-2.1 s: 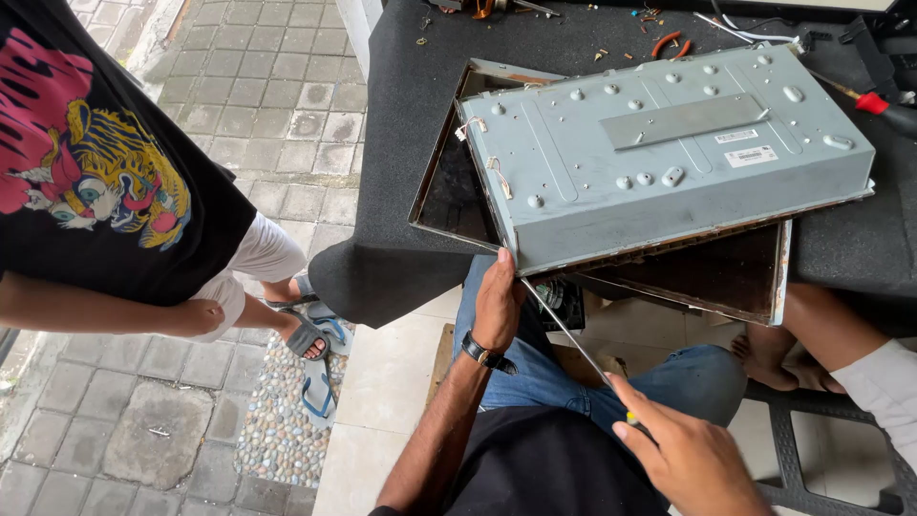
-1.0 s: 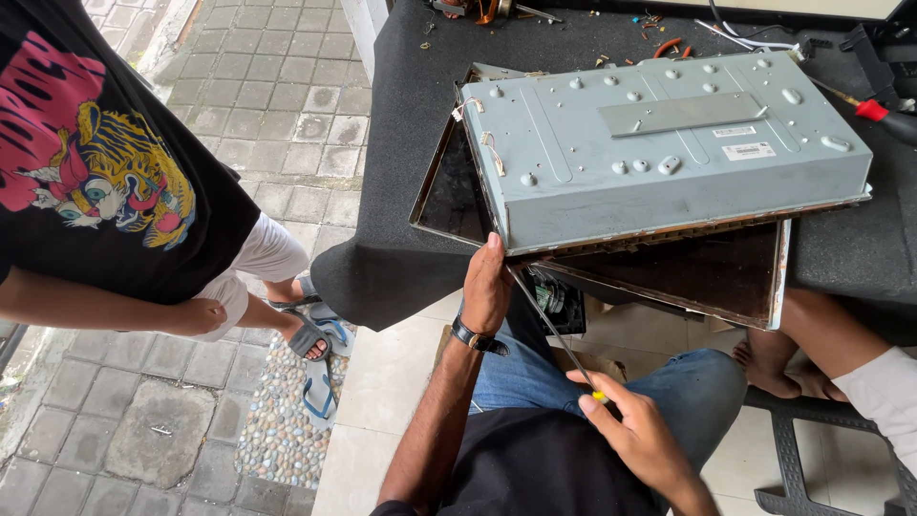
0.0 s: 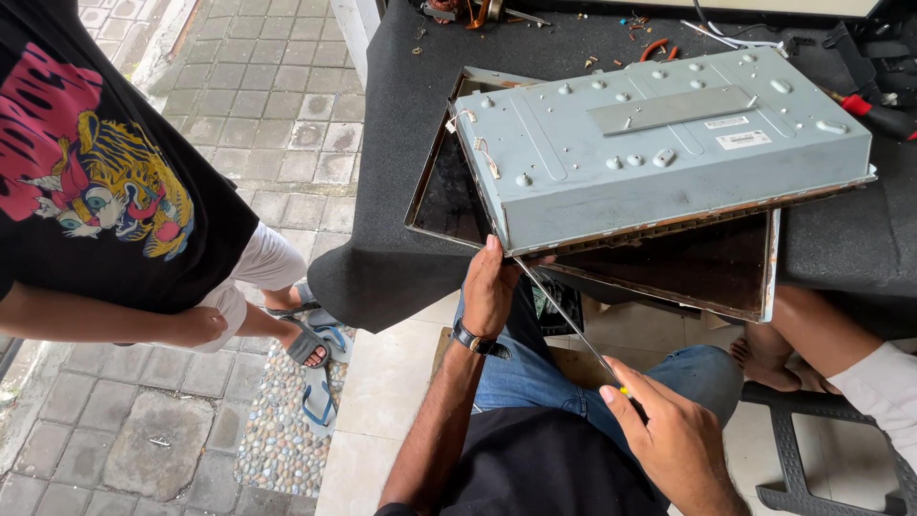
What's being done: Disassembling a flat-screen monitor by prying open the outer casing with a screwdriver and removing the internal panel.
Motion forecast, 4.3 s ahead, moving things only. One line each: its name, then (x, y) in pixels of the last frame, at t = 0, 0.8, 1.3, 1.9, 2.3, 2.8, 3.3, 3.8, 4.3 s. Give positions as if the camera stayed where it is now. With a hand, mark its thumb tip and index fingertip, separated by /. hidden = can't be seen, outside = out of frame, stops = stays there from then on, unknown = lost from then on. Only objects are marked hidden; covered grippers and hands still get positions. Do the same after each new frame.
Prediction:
grey metal-backed monitor panel: (659, 145) (666, 148) (670, 149) (663, 146) (661, 139) (673, 132) (660, 146) (668, 154) (675, 155)
long screwdriver with yellow and black handle: (598, 357) (628, 360) (642, 358) (605, 350) (623, 313) (630, 289) (614, 320) (678, 359) (665, 395)
left hand: (492, 237)/(530, 226) (499, 242)/(540, 232) (502, 242)/(542, 231) (496, 239)/(535, 231) (489, 227)/(528, 216) (489, 226)/(529, 224) (495, 225)/(512, 223) (549, 278)/(546, 263) (569, 285)/(569, 271)
right hand: (611, 393)/(609, 360) (646, 395)/(641, 353) (658, 392)/(654, 346) (612, 373)/(612, 342) (633, 336)/(627, 308) (647, 312)/(635, 288) (628, 353)/(623, 323) (709, 426)/(697, 377) (700, 451)/(672, 418)

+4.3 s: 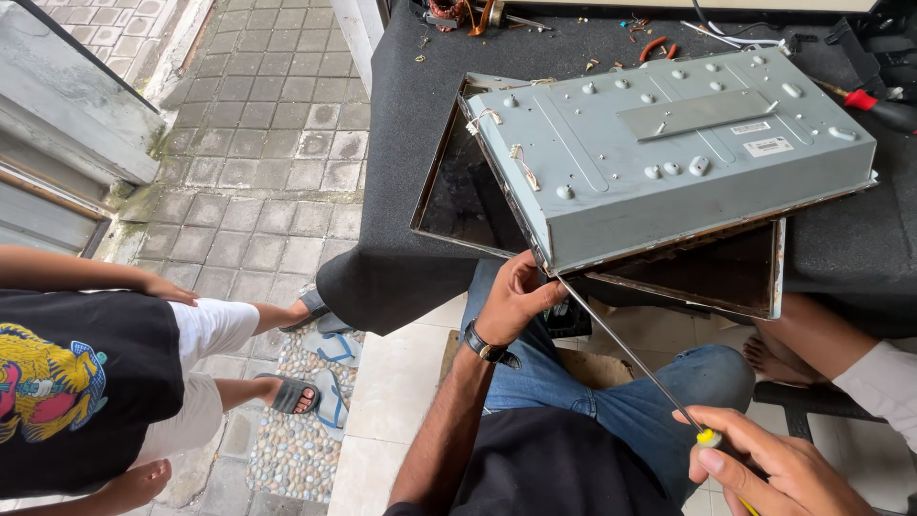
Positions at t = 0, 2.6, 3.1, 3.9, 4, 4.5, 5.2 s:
grey metal-backed monitor panel: (669, 153) (685, 178) (676, 169) (678, 170) (677, 171) (675, 168) (668, 169)
long screwdriver with yellow and black handle: (668, 394) (746, 438) (722, 296) (688, 264) (688, 264) (681, 261) (667, 261)
left hand: (568, 285)/(568, 271) (633, 330)/(631, 303) (584, 286)/(572, 310) (555, 298)/(546, 307) (555, 297)/(545, 306) (546, 296)/(542, 300) (545, 299)/(559, 303)
right hand: (704, 450)/(676, 416) (800, 513)/(757, 483) (686, 330)/(668, 336) (639, 295)/(637, 287) (637, 294)/(635, 285) (633, 291)/(636, 288) (621, 289)/(619, 284)

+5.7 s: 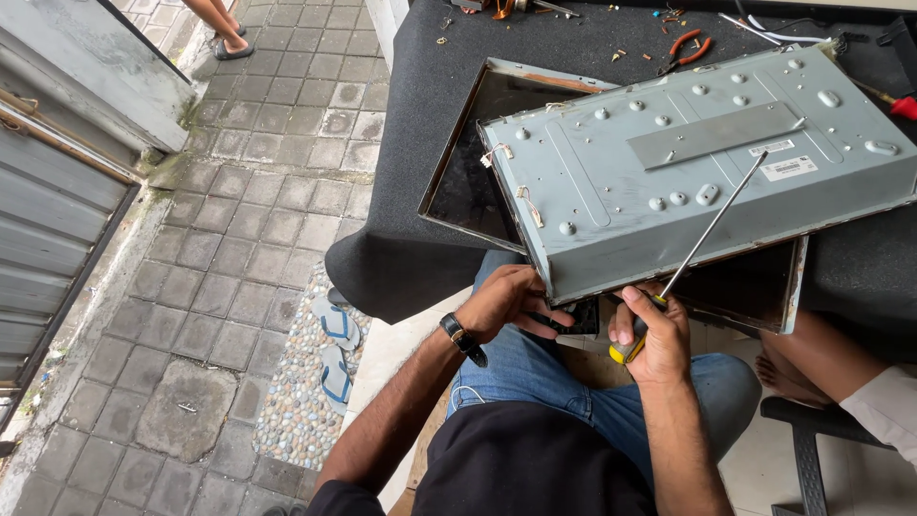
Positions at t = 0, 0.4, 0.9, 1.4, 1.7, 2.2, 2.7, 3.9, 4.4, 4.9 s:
long screwdriver with yellow and black handle: (681, 268) (681, 271) (670, 270) (658, 316) (652, 355) (626, 308) (610, 283) (580, 257) stops
left hand: (544, 292)/(568, 294) (549, 294)/(567, 280) (544, 297)/(537, 300) (545, 295)/(539, 293) (541, 307)/(542, 296) (543, 309)/(545, 296) (544, 308)/(548, 293) (562, 302)/(562, 281) (562, 307)/(565, 278) (565, 307)/(568, 269)
right hand: (630, 295)/(629, 287) (630, 297)/(630, 288) (622, 295)/(620, 290) (651, 352)/(635, 349) (649, 396)/(635, 395) (597, 338)/(583, 332) (581, 314)/(593, 306) (594, 296)/(609, 300) (590, 296)/(602, 299) (594, 291)/(608, 293)

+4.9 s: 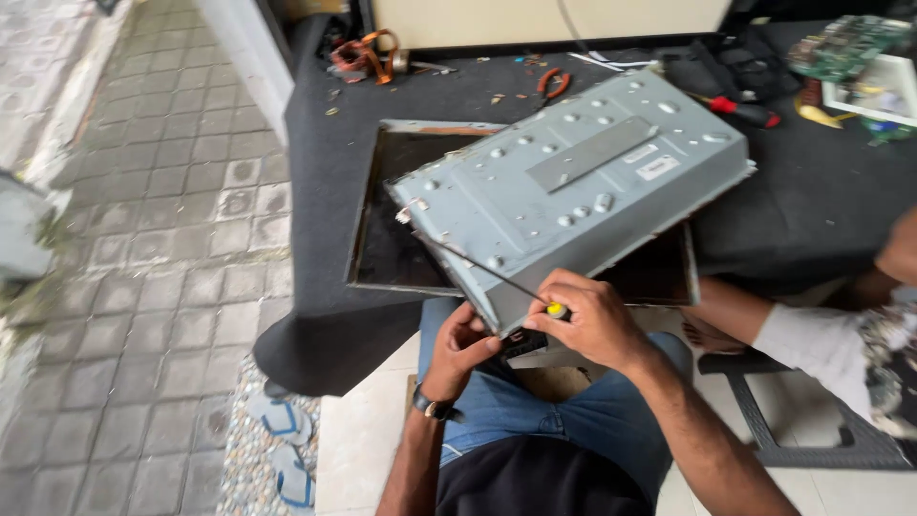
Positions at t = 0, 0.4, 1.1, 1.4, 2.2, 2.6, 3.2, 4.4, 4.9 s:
grey metal-backed monitor panel: (573, 193) (571, 189) (566, 184) (566, 182) (554, 190) (556, 183) (554, 183) (563, 192) (563, 195)
long screwdriver with yellow and black handle: (512, 284) (502, 285) (493, 287) (494, 285) (496, 290) (489, 295) (502, 286) (630, 362) (637, 429)
left hand: (506, 337)/(499, 300) (485, 322)/(482, 324) (480, 323)/(492, 313) (476, 307)/(482, 318) (457, 313)/(450, 316) (462, 300)/(473, 307) (510, 334)/(492, 282) (468, 302)/(498, 307) (470, 304)/(511, 299)
right hand: (526, 316)/(539, 314) (527, 319)/(544, 315) (524, 316)/(542, 313) (523, 316)/(540, 311) (524, 320)/(536, 311) (507, 329)/(537, 310) (509, 325)/(533, 312) (653, 397)/(645, 405) (663, 480)/(666, 480)

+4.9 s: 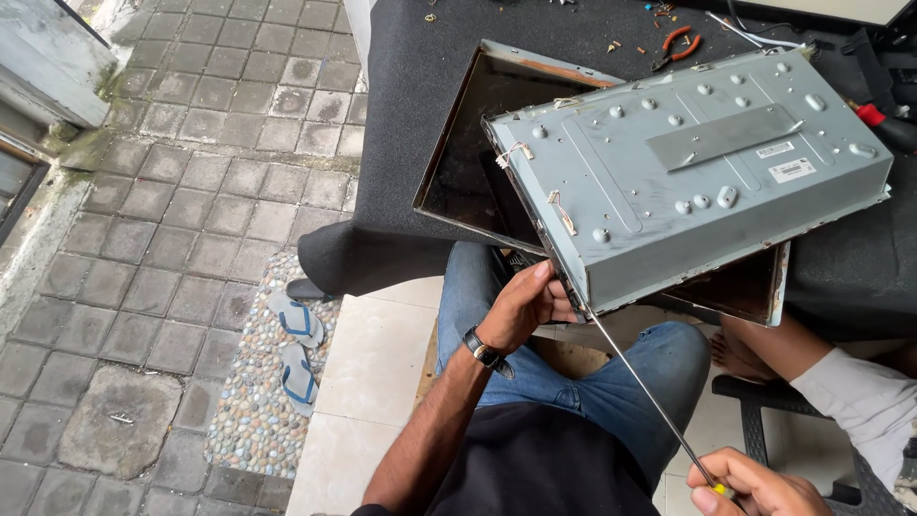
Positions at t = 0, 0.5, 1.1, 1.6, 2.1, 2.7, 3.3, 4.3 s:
grey metal-backed monitor panel: (692, 173) (694, 173) (688, 172) (680, 160) (686, 161) (689, 158) (699, 147) (684, 151)
long screwdriver with yellow and black handle: (678, 434) (689, 433) (728, 450) (652, 416) (664, 394) (679, 425) (568, 256) (551, 271)
left hand: (548, 266)/(589, 271) (555, 270)/(591, 275) (586, 285)/(614, 286) (556, 256)/(586, 246) (556, 280)/(574, 256) (541, 278)/(561, 251) (545, 270)/(558, 247) (550, 265)/(551, 257)
right hand: (694, 490)/(695, 490) (713, 478)/(705, 487) (749, 503)/(727, 479) (657, 450)/(679, 410) (678, 446)/(678, 383) (698, 466)/(702, 430) (583, 266)/(591, 263) (577, 275)/(592, 281)

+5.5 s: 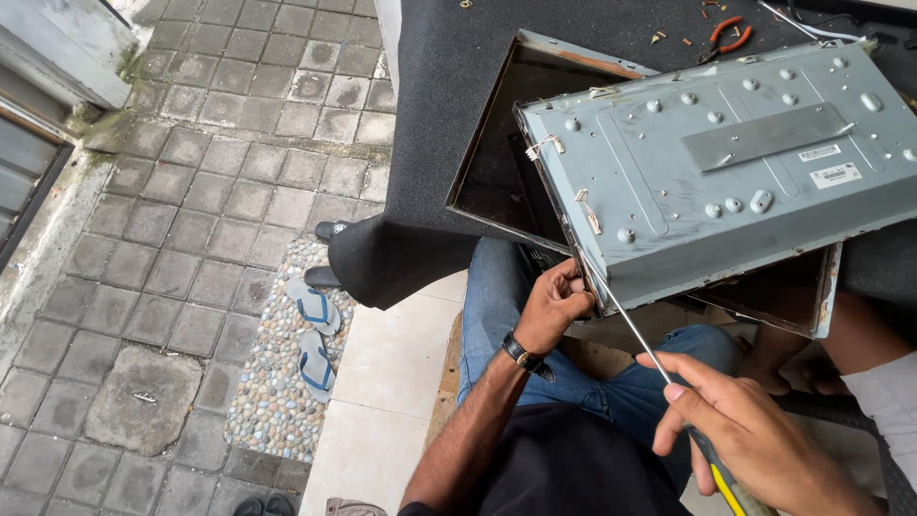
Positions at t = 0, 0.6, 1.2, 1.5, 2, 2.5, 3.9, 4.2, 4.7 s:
grey metal-backed monitor panel: (724, 171) (726, 172) (725, 175) (732, 184) (739, 181) (739, 180) (750, 164) stops
long screwdriver with yellow and black handle: (662, 371) (648, 379) (636, 374) (644, 357) (643, 340) (732, 315) (693, 254) stops
left hand: (594, 301)/(599, 286) (598, 305)/(603, 283) (595, 305)/(599, 292) (615, 318)/(616, 301) (603, 319)/(603, 307) (600, 315)/(599, 303) (593, 281)/(602, 266) (574, 276)/(582, 246) (545, 171)/(537, 176)
right hand: (669, 387)/(635, 359) (650, 389)/(619, 363) (633, 381)/(608, 356) (648, 366)/(622, 341) (652, 352)/(633, 334) (706, 342)/(720, 335) (685, 284)/(707, 285) (682, 286)/(699, 284) (680, 288)/(697, 286)

